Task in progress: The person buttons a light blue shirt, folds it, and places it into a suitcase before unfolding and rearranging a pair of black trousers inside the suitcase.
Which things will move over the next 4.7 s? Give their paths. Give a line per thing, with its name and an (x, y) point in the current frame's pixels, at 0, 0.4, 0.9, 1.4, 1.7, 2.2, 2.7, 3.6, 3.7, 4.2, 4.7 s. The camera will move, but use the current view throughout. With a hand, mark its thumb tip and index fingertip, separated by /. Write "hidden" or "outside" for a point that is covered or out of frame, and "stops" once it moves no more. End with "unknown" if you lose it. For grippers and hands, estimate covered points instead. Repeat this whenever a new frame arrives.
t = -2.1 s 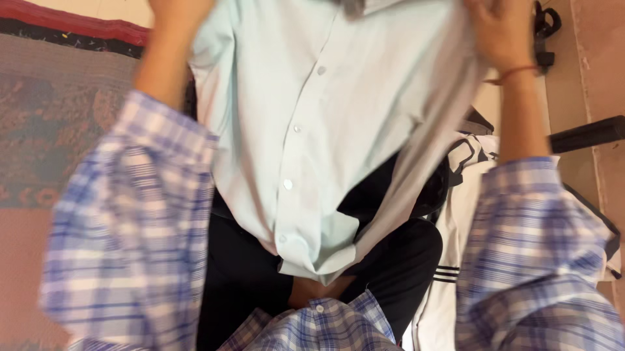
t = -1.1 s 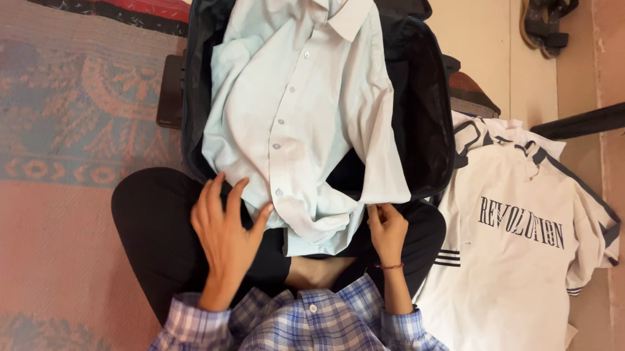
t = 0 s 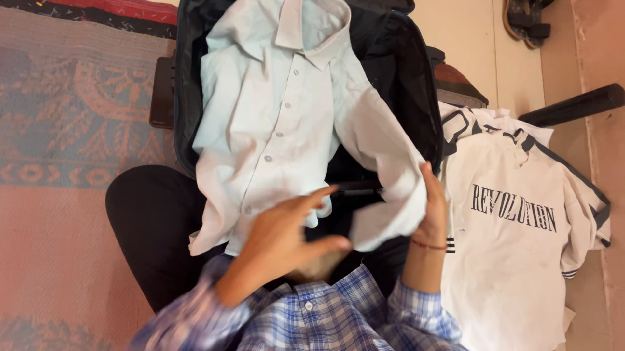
left hand: (340, 247)/(323, 190) (321, 103)/(320, 101) (279, 81)/(284, 93) (295, 115)/(287, 103) (302, 115)/(288, 97) (306, 118)/(299, 118) (307, 116)/(290, 120) (301, 122)/(296, 119) (302, 121)/(293, 117) (308, 129)/(298, 119) (311, 129)/(296, 118)
right hand: (424, 168)/(401, 163) (390, 112)/(382, 100) (296, 115)/(289, 101) (308, 113)/(308, 108) (307, 114)/(308, 110) (311, 116)/(312, 112) (315, 116)/(316, 114) (304, 122)/(306, 117) (304, 122)/(307, 116) (306, 119)/(313, 119) (308, 120)/(310, 124)

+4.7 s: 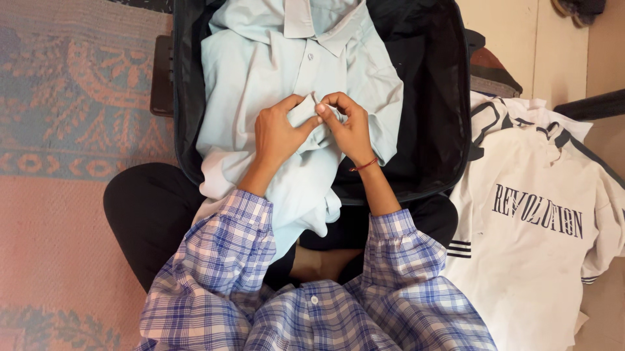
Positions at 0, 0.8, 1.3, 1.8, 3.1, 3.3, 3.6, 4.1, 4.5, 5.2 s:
light blue button-up shirt: (298, 112) (293, 112) (292, 107) (293, 115) (281, 124) (280, 125) (283, 122) (288, 112) (288, 91) (297, 87)
left hand: (322, 119)/(306, 105) (313, 100)/(301, 86) (306, 143)/(294, 121) (245, 194)/(227, 186) (290, 209)/(285, 216) (288, 210)/(285, 216) (292, 222)/(287, 220) (309, 194)/(298, 199) (329, 70)/(322, 83) (323, 88)/(322, 89)
right hand: (319, 108)/(321, 112) (390, 96)/(391, 89) (360, 96)/(390, 74) (355, 106)/(359, 91) (300, 211)/(298, 203) (297, 210)/(300, 204) (302, 220)/(300, 210) (313, 191)/(316, 181) (335, 67)/(343, 65) (333, 87)/(327, 96)

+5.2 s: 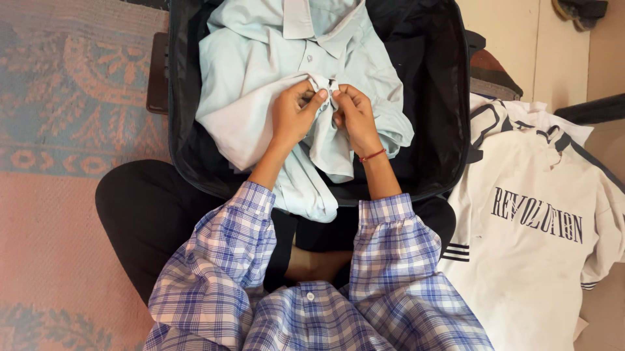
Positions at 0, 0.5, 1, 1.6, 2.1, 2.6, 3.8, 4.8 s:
left hand: (327, 91)/(325, 91) (329, 97)/(321, 97) (331, 97)/(327, 97) (269, 74)/(276, 91) (306, 155)/(305, 134) (313, 105)/(311, 101) (323, 114)/(320, 103) (322, 112)/(332, 95)
right hand: (336, 90)/(330, 99) (336, 89)/(333, 101) (341, 86)/(337, 102) (392, 77)/(373, 76) (389, 70)/(377, 89) (340, 97)/(342, 86) (332, 99)/(335, 102) (335, 103)/(329, 104)

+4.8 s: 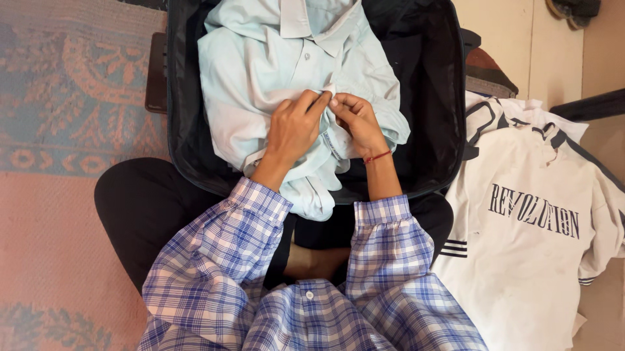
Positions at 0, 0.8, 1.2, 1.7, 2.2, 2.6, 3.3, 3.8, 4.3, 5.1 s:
left hand: (319, 110)/(328, 92) (322, 105)/(307, 114) (323, 113)/(315, 106) (313, 102)/(317, 78) (313, 99)/(304, 108) (316, 100)/(310, 100) (316, 102)/(312, 101) (318, 105)/(307, 112) (316, 112)/(308, 112) (324, 112)/(324, 107)
right hand: (331, 101)/(326, 102) (380, 90)/(373, 85) (357, 95)/(358, 85) (320, 103)/(323, 98) (321, 102)/(325, 100) (318, 103)/(323, 101) (322, 106)/(320, 113) (322, 102)/(326, 98) (321, 105)/(330, 98) (321, 120)/(320, 100)

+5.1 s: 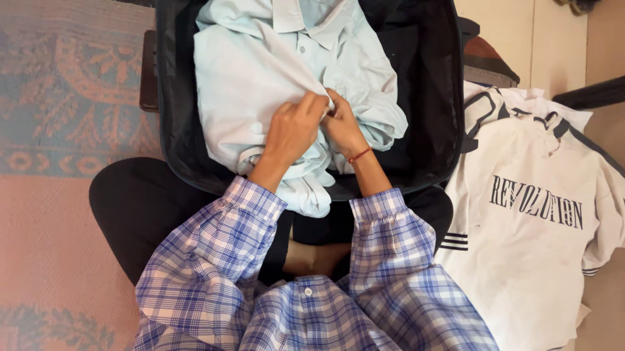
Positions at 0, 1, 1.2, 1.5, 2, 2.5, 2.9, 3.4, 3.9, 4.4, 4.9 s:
left hand: (322, 109)/(322, 104) (308, 114)/(306, 117) (314, 124)/(311, 128) (314, 132)/(301, 143) (315, 101)/(301, 108) (309, 98)/(300, 105) (312, 99)/(304, 100) (313, 98)/(307, 97) (286, 98)/(284, 88) (295, 100)/(292, 99) (297, 110)/(293, 102)
right hand: (320, 117)/(319, 97) (312, 112)/(312, 100) (313, 120)/(312, 110) (315, 115)/(320, 115) (319, 103)/(321, 98) (311, 104)/(317, 102) (321, 99)/(319, 105) (324, 93)/(319, 104) (335, 87)/(318, 94) (337, 108)/(339, 92) (303, 110)/(313, 102)

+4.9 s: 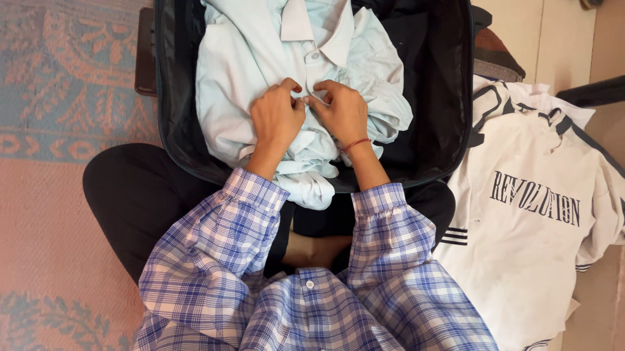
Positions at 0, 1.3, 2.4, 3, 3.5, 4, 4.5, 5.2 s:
left hand: (300, 99)/(296, 91) (315, 83)/(306, 86) (310, 84)/(302, 85) (312, 77)/(299, 77) (294, 78)/(289, 69) (302, 89)/(293, 58) (307, 98)/(313, 85) (312, 94)/(308, 94)
right hand: (307, 99)/(317, 90) (324, 79)/(322, 86) (314, 93)/(320, 94) (323, 83)/(323, 97) (345, 75)/(335, 78) (332, 82)/(336, 85) (333, 97)/(331, 80) (331, 86)/(329, 75)

